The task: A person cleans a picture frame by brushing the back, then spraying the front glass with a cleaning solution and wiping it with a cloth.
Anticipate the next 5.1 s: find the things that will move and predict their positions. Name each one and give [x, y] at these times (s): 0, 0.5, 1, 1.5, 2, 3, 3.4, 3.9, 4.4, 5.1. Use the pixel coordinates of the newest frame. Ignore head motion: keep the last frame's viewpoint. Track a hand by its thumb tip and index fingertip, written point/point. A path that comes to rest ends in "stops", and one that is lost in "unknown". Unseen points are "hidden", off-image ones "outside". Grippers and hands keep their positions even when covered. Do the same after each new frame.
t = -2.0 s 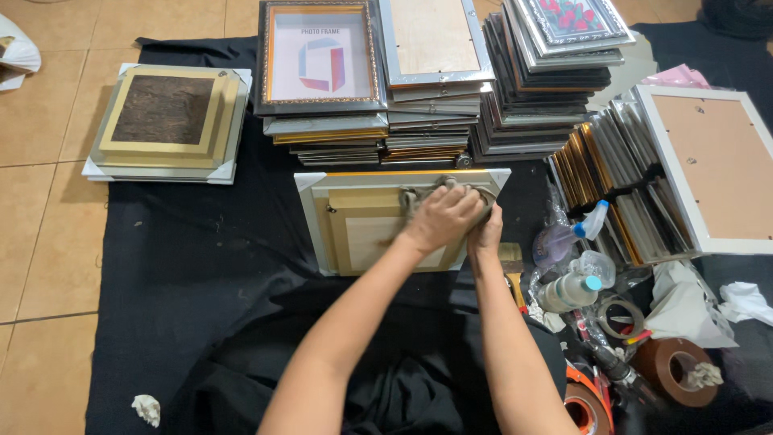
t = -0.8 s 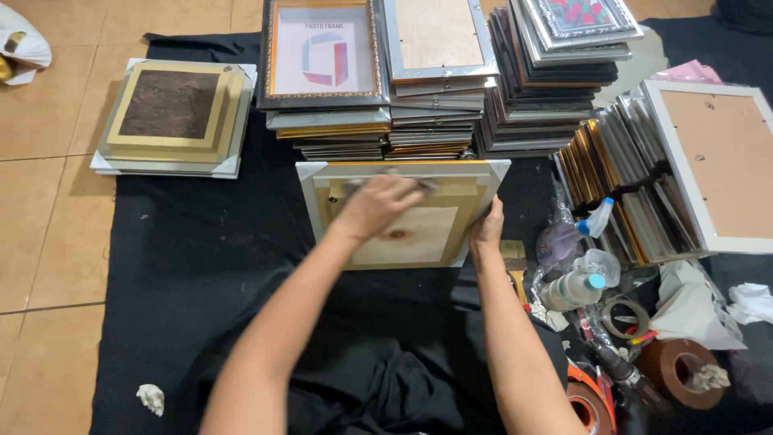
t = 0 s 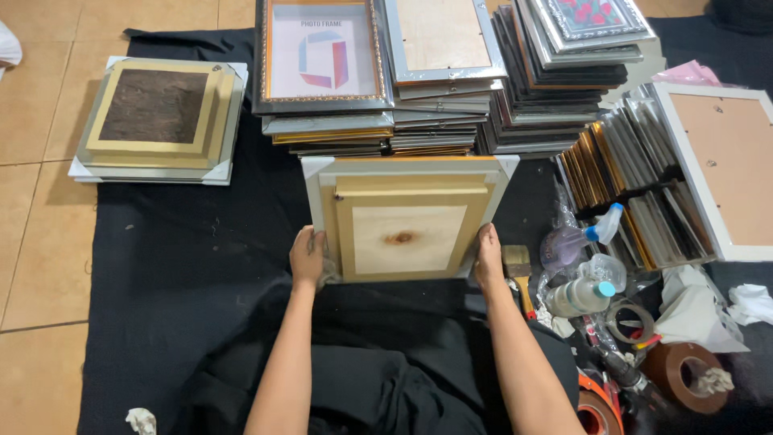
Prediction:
square gold picture frame with calligraphy: [405, 222] [394, 239] [384, 249] stops
gray cleaning cloth: [325, 268] [325, 282] [322, 282] [307, 252] [345, 240] [341, 221] [337, 224] [380, 249] [407, 204] [402, 251]
left hand: [324, 233]/[320, 228] [322, 238]/[319, 242] [319, 246]/[313, 247] [299, 228]/[290, 227] [367, 258]/[372, 239] [369, 234]/[371, 228] [365, 231]/[366, 218] [402, 269]/[411, 262] [428, 215]/[433, 204] [426, 274]/[439, 268]
right hand: [486, 218]/[481, 214] [466, 226]/[466, 225] [458, 236]/[460, 242] [450, 257]/[453, 246] [454, 271]/[454, 251] [453, 272]/[453, 252] [450, 266]/[451, 252] stops

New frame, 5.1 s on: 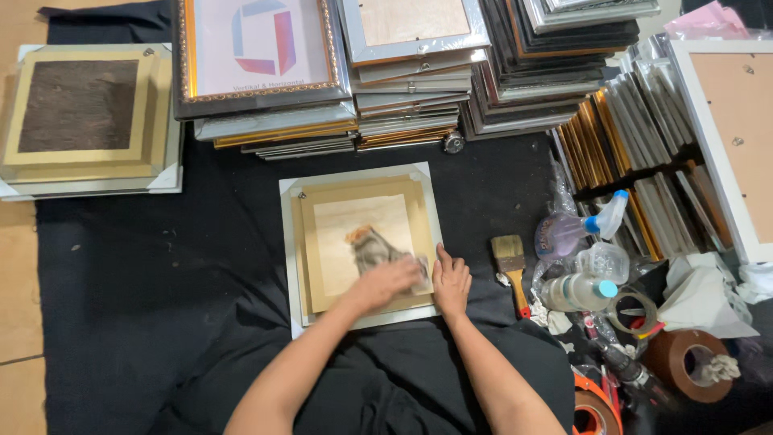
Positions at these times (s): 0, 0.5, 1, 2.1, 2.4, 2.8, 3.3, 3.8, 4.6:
gray cleaning cloth: [382, 255] [388, 241] [315, 275] [339, 234] [308, 201] [396, 195] [347, 194] [321, 214] [317, 264]
left hand: [409, 279]/[424, 272] [419, 267]/[429, 254] [363, 295]/[371, 276] [349, 251]/[353, 242] [320, 205]/[316, 192] [423, 224]/[423, 212] [378, 204]/[371, 196] [343, 227]/[336, 224] [345, 280]/[334, 265]

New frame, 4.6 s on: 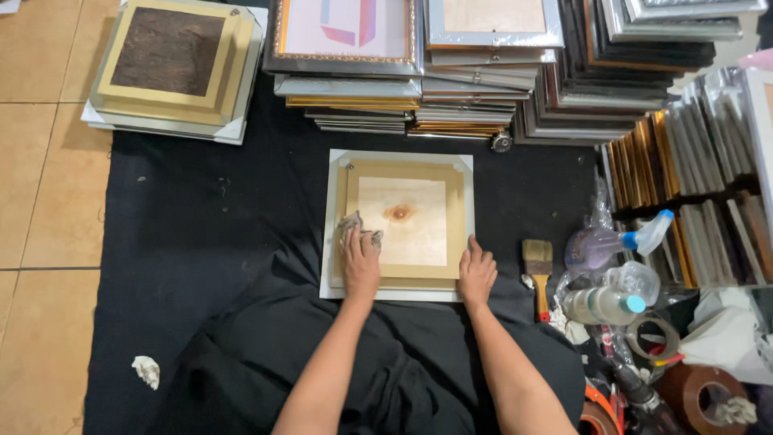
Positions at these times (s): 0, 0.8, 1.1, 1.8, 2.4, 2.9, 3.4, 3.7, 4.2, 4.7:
gray cleaning cloth: [356, 231] [365, 201] [380, 178] [452, 208] [407, 172] [463, 250] [416, 257] [453, 252] [351, 205] [335, 208]
left hand: [379, 251]/[372, 235] [386, 224]/[380, 205] [399, 199]/[393, 183] [463, 232]/[469, 212] [417, 176]/[417, 168] [464, 262]/[471, 254] [433, 267]/[431, 255] [461, 270]/[471, 262] [383, 213]/[376, 198] [341, 195]/[335, 196]
right hand: [467, 253]/[471, 239] [467, 252]/[471, 238] [467, 253]/[471, 239] [467, 254]/[473, 241] [467, 251]/[473, 236] [465, 253]/[471, 238] [469, 250]/[471, 237] [487, 250]/[483, 242] [469, 249]/[474, 244] [471, 222]/[477, 222]

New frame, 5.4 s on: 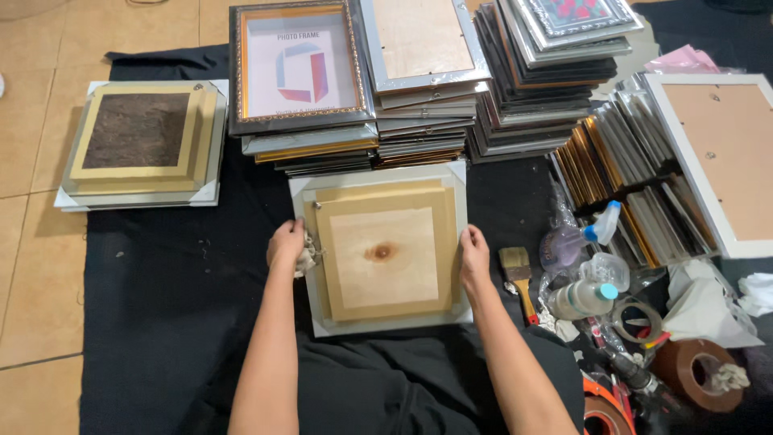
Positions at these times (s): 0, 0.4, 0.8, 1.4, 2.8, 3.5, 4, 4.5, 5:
square gold picture frame with calligraphy: [383, 250] [385, 207] [391, 218] [399, 283] [385, 257] stops
gray cleaning cloth: [306, 251] [307, 228] [307, 248] hidden [377, 280] [416, 276] [354, 233] [338, 217] [321, 197]
left hand: [302, 215]/[302, 225] [286, 192]/[291, 204] [283, 216]/[290, 217] [317, 274]/[319, 285] [390, 295]/[385, 278] [428, 285]/[424, 268] [363, 243]/[364, 230] [339, 218]/[338, 214] [342, 203]/[342, 197]
right hand: [467, 227]/[466, 222] [475, 193]/[474, 186] [483, 206]/[481, 198] [484, 262]/[482, 253] [459, 262]/[459, 245] stops

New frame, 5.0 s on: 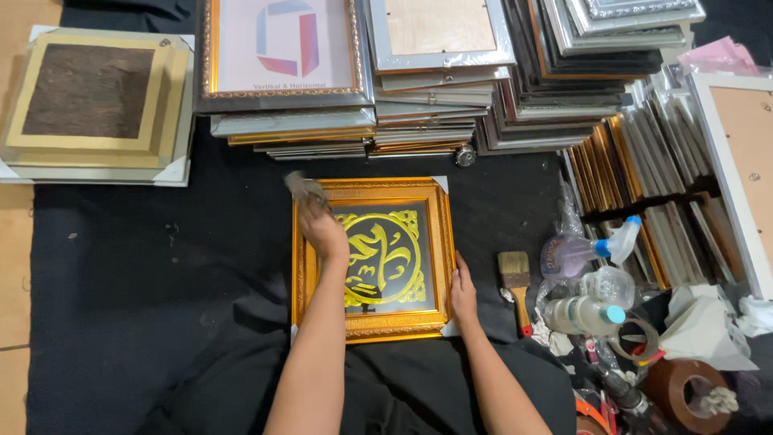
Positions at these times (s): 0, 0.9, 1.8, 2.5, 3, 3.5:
gray cleaning cloth: [307, 193] [424, 223] [410, 197] [318, 274] [379, 290] [292, 205]
left hand: [330, 201]/[330, 195] [422, 235]/[428, 232] [416, 208]/[432, 198] [327, 285]/[333, 271] [392, 297]/[414, 284] [316, 215]/[306, 218]

